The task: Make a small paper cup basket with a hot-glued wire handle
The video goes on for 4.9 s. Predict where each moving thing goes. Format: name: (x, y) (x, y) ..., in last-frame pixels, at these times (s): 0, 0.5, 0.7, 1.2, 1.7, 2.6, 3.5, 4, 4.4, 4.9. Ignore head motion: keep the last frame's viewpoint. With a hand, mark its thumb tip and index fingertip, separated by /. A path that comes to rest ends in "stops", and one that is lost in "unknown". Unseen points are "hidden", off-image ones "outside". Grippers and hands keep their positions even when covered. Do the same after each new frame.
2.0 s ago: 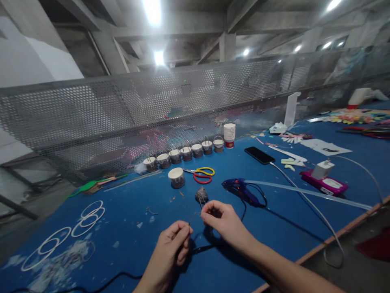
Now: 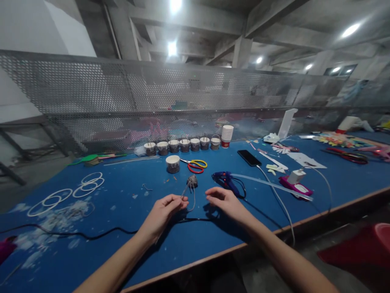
thin dark wire piece: (172, 215) (191, 212) (198, 202) (200, 198) (199, 199) (198, 199) (198, 199) (198, 201) (193, 212) (191, 214)
left hand: (184, 199)/(184, 202) (201, 200)/(202, 202) (204, 198)/(204, 202) (203, 198)/(204, 200) (199, 201)/(198, 211) (199, 201)/(194, 208) (198, 199)/(198, 209) (198, 200)/(195, 211) (200, 203)/(200, 209) (198, 199)/(199, 206)
right hand: (208, 199)/(205, 195) (204, 193)/(202, 191) (207, 190)/(207, 190) (207, 188)/(208, 190) (209, 187)/(210, 189) (208, 188)/(208, 190) (208, 188)/(207, 191) (207, 189)/(207, 192) (206, 190)/(206, 193) (217, 195)/(215, 193)

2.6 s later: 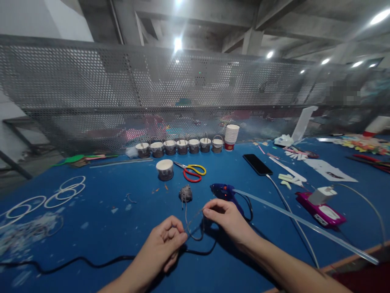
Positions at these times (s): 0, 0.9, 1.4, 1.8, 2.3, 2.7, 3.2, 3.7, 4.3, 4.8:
blue hot glue gun: (224, 192) (224, 192) (224, 192) (224, 192) (224, 192) (227, 193) (221, 221) (218, 221) (214, 232) (213, 232)
thin dark wire piece: (189, 225) (189, 227) (188, 229) (178, 251) (176, 252) (186, 224) (179, 223) stops
left hand: (188, 231)/(182, 236) (187, 227)/(188, 239) (188, 229)/(183, 243) (190, 235)/(188, 245) (187, 229)/(189, 238) (186, 226)/(184, 238) (176, 223)/(180, 231) stops
right hand: (202, 211)/(203, 213) (202, 211)/(202, 213) (201, 213)/(202, 215) (198, 216)/(200, 219) (214, 223)/(211, 217) (226, 200)/(224, 197) (218, 228)/(217, 231) (211, 231)/(212, 235) (210, 236)/(210, 236) (208, 240)/(208, 242)

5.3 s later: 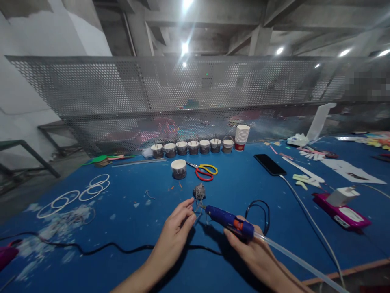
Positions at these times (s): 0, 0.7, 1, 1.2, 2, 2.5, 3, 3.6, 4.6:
blue hot glue gun: (231, 222) (231, 222) (232, 220) (231, 218) (234, 217) (227, 224) (226, 218) (234, 207) (242, 184)
thin dark wire piece: (196, 216) (196, 214) (196, 213) (198, 213) (195, 217) (195, 217) (196, 215) (197, 212) (193, 208)
right hand: (226, 231)/(226, 238) (226, 229)/(223, 236) (224, 226)/(226, 238) (222, 223)/(230, 243) (225, 227)/(222, 234) (222, 228)/(227, 244) (222, 220)/(220, 241) (226, 212)/(226, 235) (239, 188)/(239, 193)

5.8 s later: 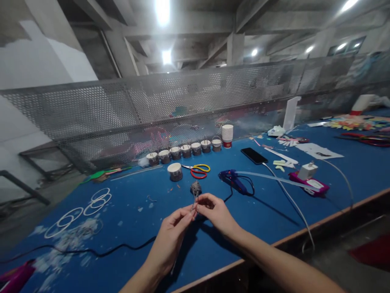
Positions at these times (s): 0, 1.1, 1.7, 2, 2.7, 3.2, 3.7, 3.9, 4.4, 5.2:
thin dark wire piece: (186, 233) (181, 211) (180, 211) (180, 212) (182, 213) stops
left hand: (193, 213)/(193, 222) (182, 213)/(182, 225) (181, 215)/(177, 227) (180, 213)/(182, 222) (181, 215)/(185, 222) (182, 218)/(185, 225) (181, 217)/(184, 225) (183, 219)/(179, 224) (182, 219)/(178, 223) (181, 219)/(178, 229)
right hand: (195, 208)/(197, 204) (192, 212)/(192, 214) (192, 213)/(191, 214) (192, 213)/(191, 215) (190, 216)/(190, 217) (188, 218)/(188, 220) (188, 220)/(187, 221) stops

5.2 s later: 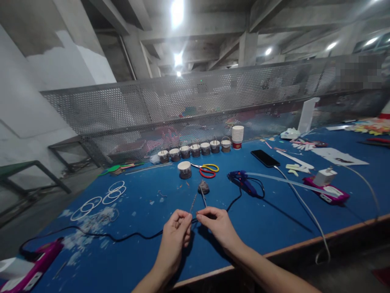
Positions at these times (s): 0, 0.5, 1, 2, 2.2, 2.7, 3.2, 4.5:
blue hot glue gun: (243, 181) (243, 181) (243, 181) (243, 181) (243, 181) (241, 179) (236, 168) (226, 168)
thin dark wire piece: (191, 209) (188, 210) (189, 211) (105, 156) (106, 165) (186, 202) (193, 202) (194, 196)
small ball of twine: (204, 188) (204, 188) (204, 188) (198, 177) (193, 178) (198, 177) stops
left hand: (191, 213)/(188, 222) (189, 213)/(187, 222) (189, 214)/(190, 226) (94, 158)/(93, 162) (112, 170)/(111, 176) (189, 199)/(187, 202) (195, 197)/(196, 202) (194, 195)/(194, 200)
right hand: (196, 216)/(195, 217) (197, 217)/(196, 219) (196, 217)/(195, 219) (189, 162)/(186, 165) (197, 172)/(194, 166) (244, 185)/(244, 182) (232, 175)/(232, 179) (217, 178)/(216, 179)

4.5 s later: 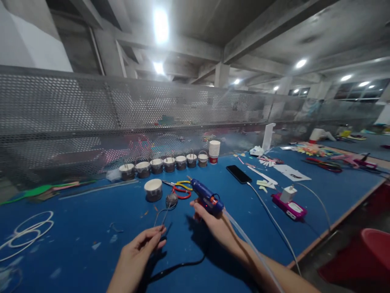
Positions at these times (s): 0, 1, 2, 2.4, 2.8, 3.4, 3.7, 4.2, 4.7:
blue hot glue gun: (207, 197) (191, 234) (189, 239) (189, 240) (188, 244) (190, 239) (187, 246) (186, 251) (187, 245)
left hand: (164, 233)/(163, 238) (163, 237)/(166, 244) (163, 237)/(165, 244) (163, 238)/(165, 247) (163, 237)/(165, 246) (164, 237)/(166, 244) (164, 240)/(164, 243) (164, 241)/(162, 249) (164, 241)/(159, 251)
right hand: (194, 206)/(193, 206) (188, 241)/(190, 245) (186, 246)/(195, 255) (187, 245)/(195, 253) (186, 251)/(192, 257) (186, 246)/(194, 255) (183, 256)/(191, 262) (184, 257)/(193, 265) (185, 254)/(194, 262)

